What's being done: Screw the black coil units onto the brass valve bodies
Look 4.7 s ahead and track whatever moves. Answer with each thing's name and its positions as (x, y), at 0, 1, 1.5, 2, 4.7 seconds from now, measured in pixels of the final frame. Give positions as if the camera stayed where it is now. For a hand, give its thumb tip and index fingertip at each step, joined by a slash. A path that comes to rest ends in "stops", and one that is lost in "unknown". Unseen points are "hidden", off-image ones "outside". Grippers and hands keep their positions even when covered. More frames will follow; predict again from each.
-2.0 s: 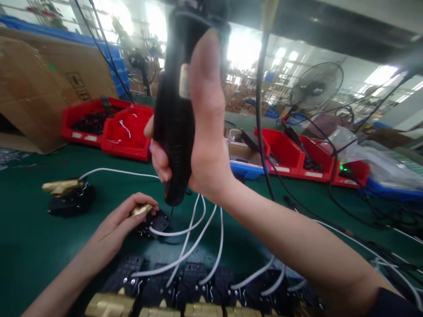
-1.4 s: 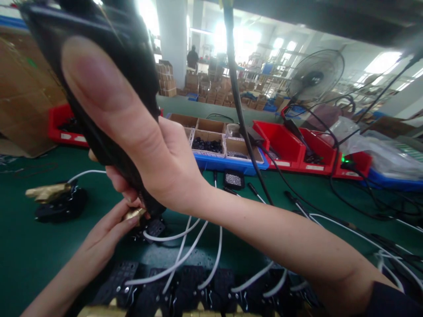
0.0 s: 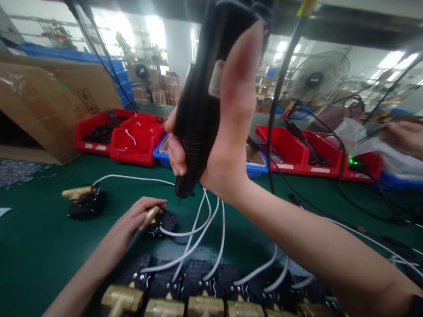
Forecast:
black electric screwdriver: (208, 97) (168, 97) (99, 135) (96, 148) (31, 170)
brass valve with black coil unit and white cable: (85, 202) (118, 207) (125, 221) (118, 223) hidden

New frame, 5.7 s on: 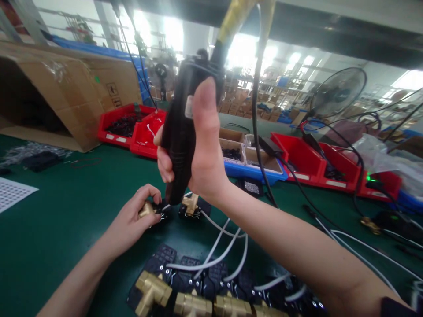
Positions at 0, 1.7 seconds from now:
black electric screwdriver: (185, 128) (165, 135)
right hand: (193, 63)/(157, 148) (180, 66)/(140, 155)

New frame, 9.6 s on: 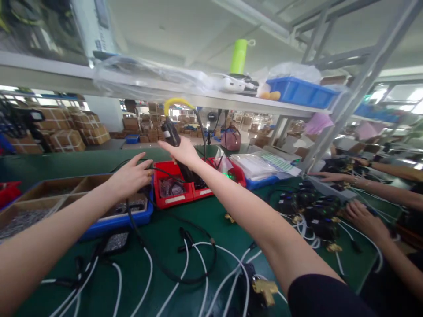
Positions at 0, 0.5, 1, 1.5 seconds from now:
black electric screwdriver: (178, 151) (164, 183) (163, 192) (163, 192)
left hand: (149, 180)/(151, 187) outside outside unknown
right hand: (154, 144)/(165, 149) (158, 184)/(165, 179) outside outside

